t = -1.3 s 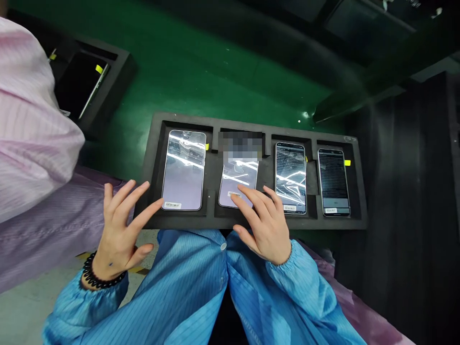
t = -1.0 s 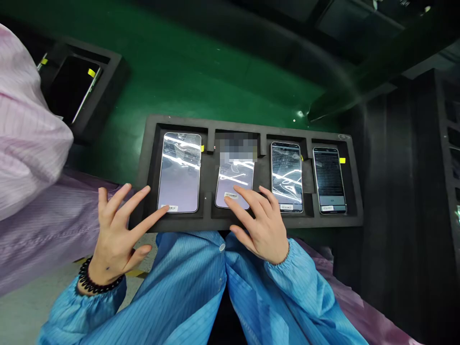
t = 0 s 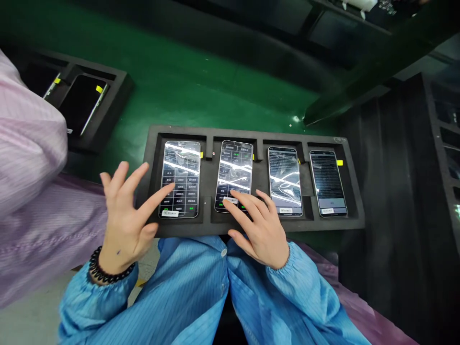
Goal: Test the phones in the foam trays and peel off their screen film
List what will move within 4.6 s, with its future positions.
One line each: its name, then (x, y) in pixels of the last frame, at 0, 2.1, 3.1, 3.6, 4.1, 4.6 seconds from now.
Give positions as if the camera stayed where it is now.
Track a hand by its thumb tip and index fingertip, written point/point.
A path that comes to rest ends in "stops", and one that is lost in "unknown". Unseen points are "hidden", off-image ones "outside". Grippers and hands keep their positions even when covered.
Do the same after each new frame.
black foam tray with four phones: (257, 180) (237, 70) (120, 34) (104, 33) stops
left hand: (156, 228)/(171, 185) (48, 10)/(92, 36) (111, 151)/(115, 146) (136, 174)/(126, 151) (191, 179)/(166, 143) (188, 178)/(172, 142)
right hand: (228, 230)/(222, 203) (337, 107)/(338, 103) (172, 22)/(175, 23) (264, 205)/(252, 189) (241, 184)/(230, 174) (241, 188)/(228, 174)

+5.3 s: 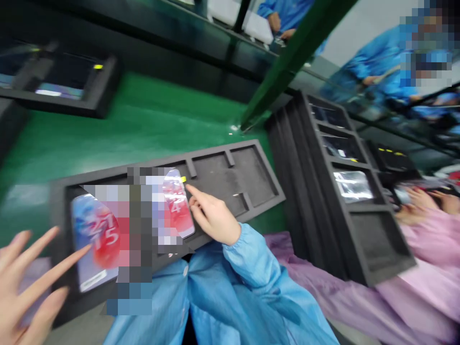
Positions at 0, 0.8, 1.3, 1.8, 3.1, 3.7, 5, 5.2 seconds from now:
right hand: (193, 205)/(184, 187) (179, 210)/(178, 188) (186, 196)/(180, 180) (182, 197)/(179, 176) (176, 253)/(165, 235) (176, 253)/(164, 235) (190, 183)/(185, 172) (184, 175)/(185, 172)

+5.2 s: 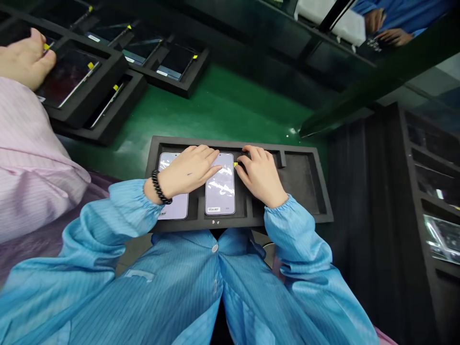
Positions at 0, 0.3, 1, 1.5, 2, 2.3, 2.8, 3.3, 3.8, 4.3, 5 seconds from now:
smartphone: (220, 184) (221, 185) (236, 184) (240, 217) (241, 223) (243, 228) (246, 230) (258, 240) (223, 199) (226, 186) (226, 186)
clear screen film with yellow tab: (220, 184) (221, 185) (234, 206) (240, 265) (242, 276) (251, 248) (247, 231) (219, 224) (223, 199) (226, 186) (226, 186)
left hand: (221, 168)/(220, 158) (220, 155)/(222, 148) (230, 204)/(225, 184) (229, 243)/(230, 198) unknown
right hand: (237, 163)/(236, 162) (237, 164)/(238, 166) (241, 228)/(237, 227) (254, 323)/(254, 303) (291, 330)/(268, 307) (271, 272)/(263, 265) (267, 193)/(253, 196) (278, 186)/(258, 185) (311, 195)/(292, 201) (276, 200)/(265, 206) (274, 196)/(262, 204)

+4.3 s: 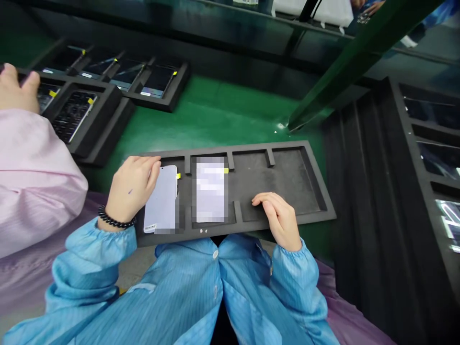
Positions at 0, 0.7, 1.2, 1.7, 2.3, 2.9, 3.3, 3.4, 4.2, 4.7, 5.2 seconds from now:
smartphone: (161, 199) (155, 200) (222, 231) (217, 239) (225, 228) (226, 230) (227, 226) (227, 226) (148, 195) (162, 197) (162, 197)
clear screen film with yellow tab: (161, 199) (154, 200) (221, 237) (218, 233) (214, 226) (181, 191) (185, 189) (185, 189) (148, 195) (162, 197) (162, 197)
left hand: (165, 166)/(168, 165) (162, 203)/(158, 187) (218, 237)/(217, 206) (213, 243)/(214, 214) (217, 221)/(223, 200) (195, 204)/(227, 194) (199, 205)/(227, 194) (199, 205)/(226, 194) (126, 184)/(151, 178) (146, 217)/(123, 191) (149, 218)/(122, 192)
right hand: (265, 200)/(255, 208) (260, 196)/(250, 206) (226, 249)/(242, 259) unknown

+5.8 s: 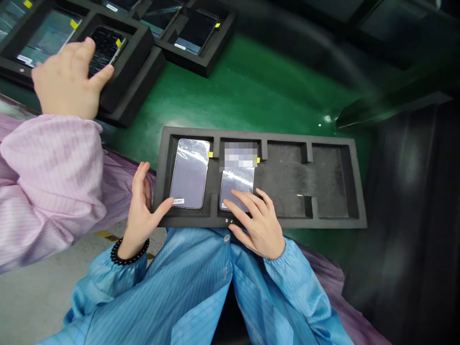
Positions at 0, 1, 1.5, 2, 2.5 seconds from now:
left hand: (175, 196)/(149, 163) (172, 196)/(148, 165) (174, 198)/(151, 166) (169, 195)/(158, 167) (193, 195)/(203, 171)
right hand: (230, 223)/(223, 204) (230, 225)/(225, 205) (229, 224)/(223, 206) (232, 224)/(225, 207) (240, 221)/(231, 206)

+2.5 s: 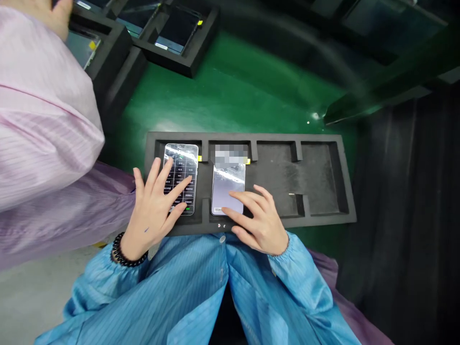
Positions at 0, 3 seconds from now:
left hand: (184, 201)/(192, 176) (221, 143)/(223, 141)
right hand: (232, 224)/(223, 210) (264, 32)/(263, 33)

